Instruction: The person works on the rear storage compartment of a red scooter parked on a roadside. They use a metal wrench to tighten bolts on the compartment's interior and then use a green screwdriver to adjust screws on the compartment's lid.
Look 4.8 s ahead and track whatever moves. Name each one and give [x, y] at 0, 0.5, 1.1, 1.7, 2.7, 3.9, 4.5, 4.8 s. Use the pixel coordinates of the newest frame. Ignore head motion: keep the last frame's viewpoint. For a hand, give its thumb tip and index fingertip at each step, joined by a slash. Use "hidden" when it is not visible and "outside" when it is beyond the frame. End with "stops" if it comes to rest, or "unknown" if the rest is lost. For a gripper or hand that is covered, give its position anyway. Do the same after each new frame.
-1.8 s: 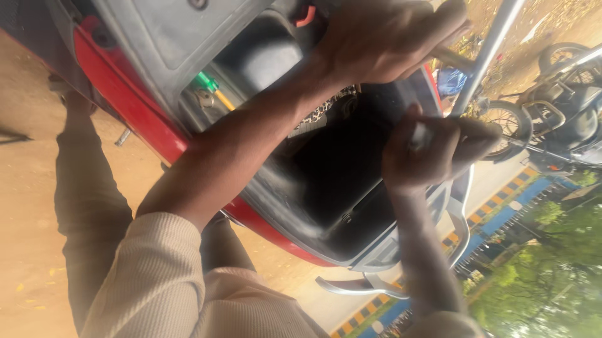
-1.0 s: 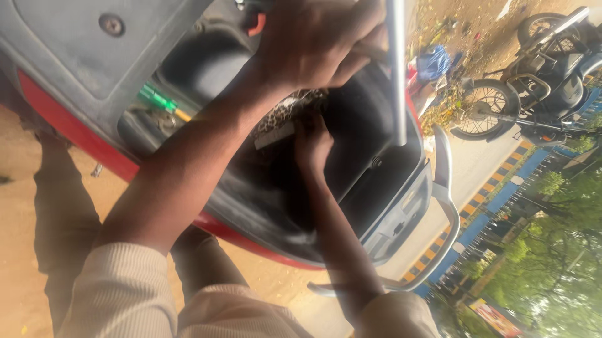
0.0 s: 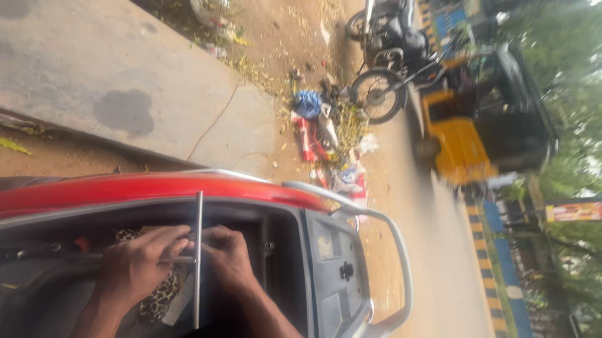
metal T-handle socket wrench: [183, 260] [180, 262] [171, 275] [151, 272] [119, 271] [155, 312] [198, 254] [191, 250]
left hand: [184, 248]/[186, 227] [182, 250]/[182, 238] [180, 261]/[180, 236] [151, 264]/[151, 243] [126, 285]/[128, 254] [165, 277]/[177, 253] [169, 232]/[172, 234] [171, 226]/[165, 234]
right hand: [193, 245]/[192, 243] [182, 250]/[179, 251] [187, 247]/[187, 244] [190, 251]/[192, 241] [169, 273]/[171, 264] [106, 323]/[107, 296] outside outside

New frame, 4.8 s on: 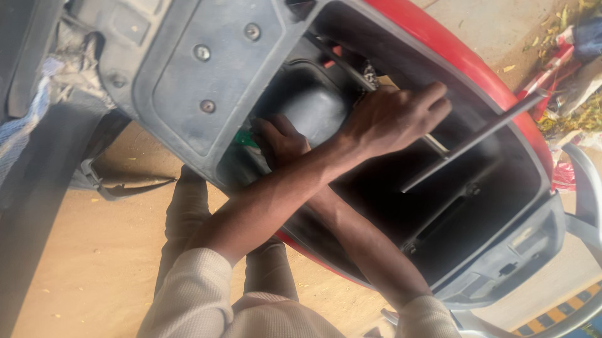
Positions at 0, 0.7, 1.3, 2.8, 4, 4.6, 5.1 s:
metal T-handle socket wrench: [431, 142] [444, 121] [444, 120] [452, 116] [394, 230] [386, 223] [241, 200]
left hand: [432, 107]/[422, 110] [446, 78]/[431, 87] [444, 79]/[423, 90] [451, 75]/[430, 86] [387, 173]/[366, 187] [373, 164]/[353, 169] [273, 218]/[270, 206]
right hand: [259, 142]/[254, 124] [250, 109]/[242, 98] [245, 104]/[236, 91] [263, 115]/[250, 102] [390, 203]/[391, 196] [352, 203]/[365, 189] [267, 280]/[236, 246]

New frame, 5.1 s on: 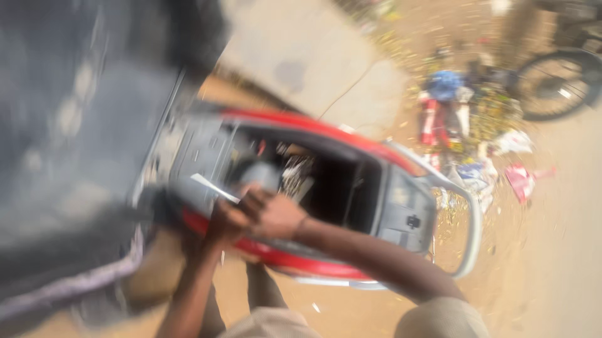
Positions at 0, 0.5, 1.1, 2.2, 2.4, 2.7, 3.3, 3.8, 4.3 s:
metal T-handle socket wrench: [230, 199] [261, 198] [253, 197] [236, 205] [239, 205] [238, 200] [227, 207] [237, 200] [234, 191]
left hand: [248, 208]/[246, 205] [264, 206]/[264, 200] [249, 196]/[249, 194] [238, 206]/[240, 203] [237, 203]/[234, 201] [237, 201]/[234, 195] [238, 204]/[235, 198] [236, 198]/[231, 194] [236, 199]/[234, 195]
right hand: [251, 224]/[233, 208] [264, 194]/[276, 213] [284, 219]/[287, 218] [248, 208]/[250, 216] [255, 203]/[264, 201] [245, 207]/[249, 193] [245, 212]/[254, 213] [252, 209]/[253, 210] [237, 216]/[223, 208]

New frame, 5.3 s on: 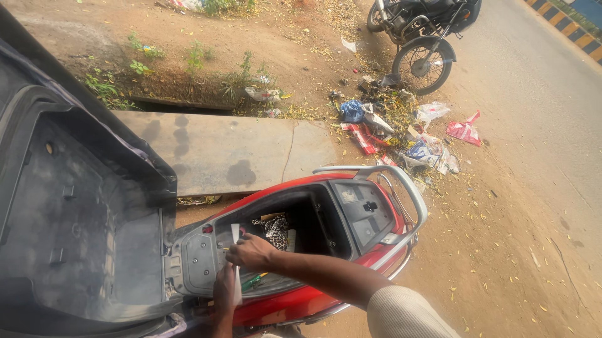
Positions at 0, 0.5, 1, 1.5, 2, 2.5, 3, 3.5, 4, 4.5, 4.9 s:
metal T-handle socket wrench: [236, 263] [222, 262] [233, 258] [233, 262] [243, 275] [212, 276] [224, 288] [219, 286] [244, 247] [234, 227] [231, 223]
left hand: [237, 265]/[234, 265] [235, 267]/[232, 266] [237, 262]/[234, 260] [238, 269]/[235, 268] [247, 278]/[223, 264] [192, 268]/[193, 270] [205, 274]/[209, 267] [214, 273]/[220, 266] [223, 276]/[216, 273] outside outside
right hand: [236, 263]/[234, 258] [235, 266]/[220, 263] [222, 262]/[244, 259] [253, 258]/[234, 285] [242, 273]/[235, 278] [237, 266]/[245, 262] [248, 289]/[245, 291] [237, 289]/[233, 287] [244, 247]/[246, 251] [232, 225]/[238, 227] [232, 225]/[235, 225]

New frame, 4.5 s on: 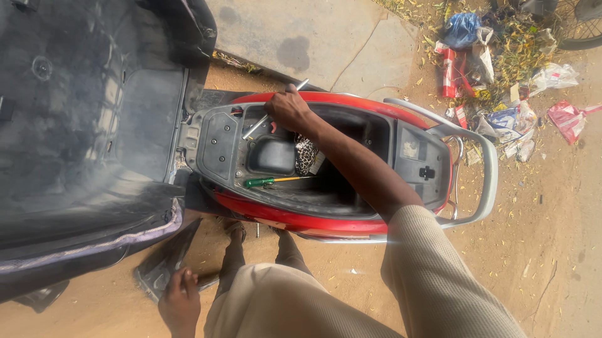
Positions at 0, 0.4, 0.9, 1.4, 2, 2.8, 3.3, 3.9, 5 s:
metal T-handle socket wrench: [273, 113] [272, 106] [272, 110] [271, 112] [274, 109] [299, 130] [297, 127] [292, 128] [270, 97]
left hand: [188, 273]/[188, 270] [194, 272]/[194, 270] [201, 246]/[200, 242] [198, 242]/[198, 239] [198, 243]/[198, 239] [199, 242]/[199, 239] [198, 242]/[197, 239] [199, 243]/[198, 240] [259, 101]/[247, 97]
right hand: [272, 109]/[277, 115] [272, 108]/[275, 110] [274, 112]/[279, 113] [273, 111]/[276, 114] [270, 108]/[276, 112] [303, 133]/[297, 128] [301, 130]/[294, 124] [299, 130]/[285, 122] [278, 89]/[284, 92]

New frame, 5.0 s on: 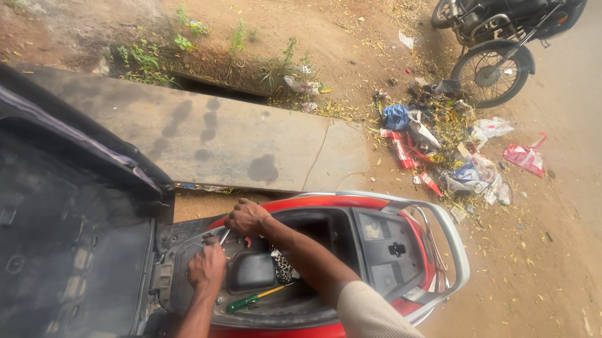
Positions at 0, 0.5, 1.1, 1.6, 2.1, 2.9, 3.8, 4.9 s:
metal T-handle socket wrench: [226, 235] [212, 245] [301, 248] [360, 236] [359, 234] [357, 209] [360, 211] [357, 260]
left hand: [217, 242]/[207, 242] [209, 251]/[203, 254] outside outside outside [351, 223]/[358, 201] [352, 196]/[345, 198] [352, 273]/[344, 272]
right hand: [230, 226]/[236, 226] [220, 254]/[228, 251] [326, 245]/[319, 245] [373, 234]/[373, 239] [369, 233]/[371, 237] [355, 212]/[357, 210] [358, 217]/[372, 221] [365, 267]/[367, 260]

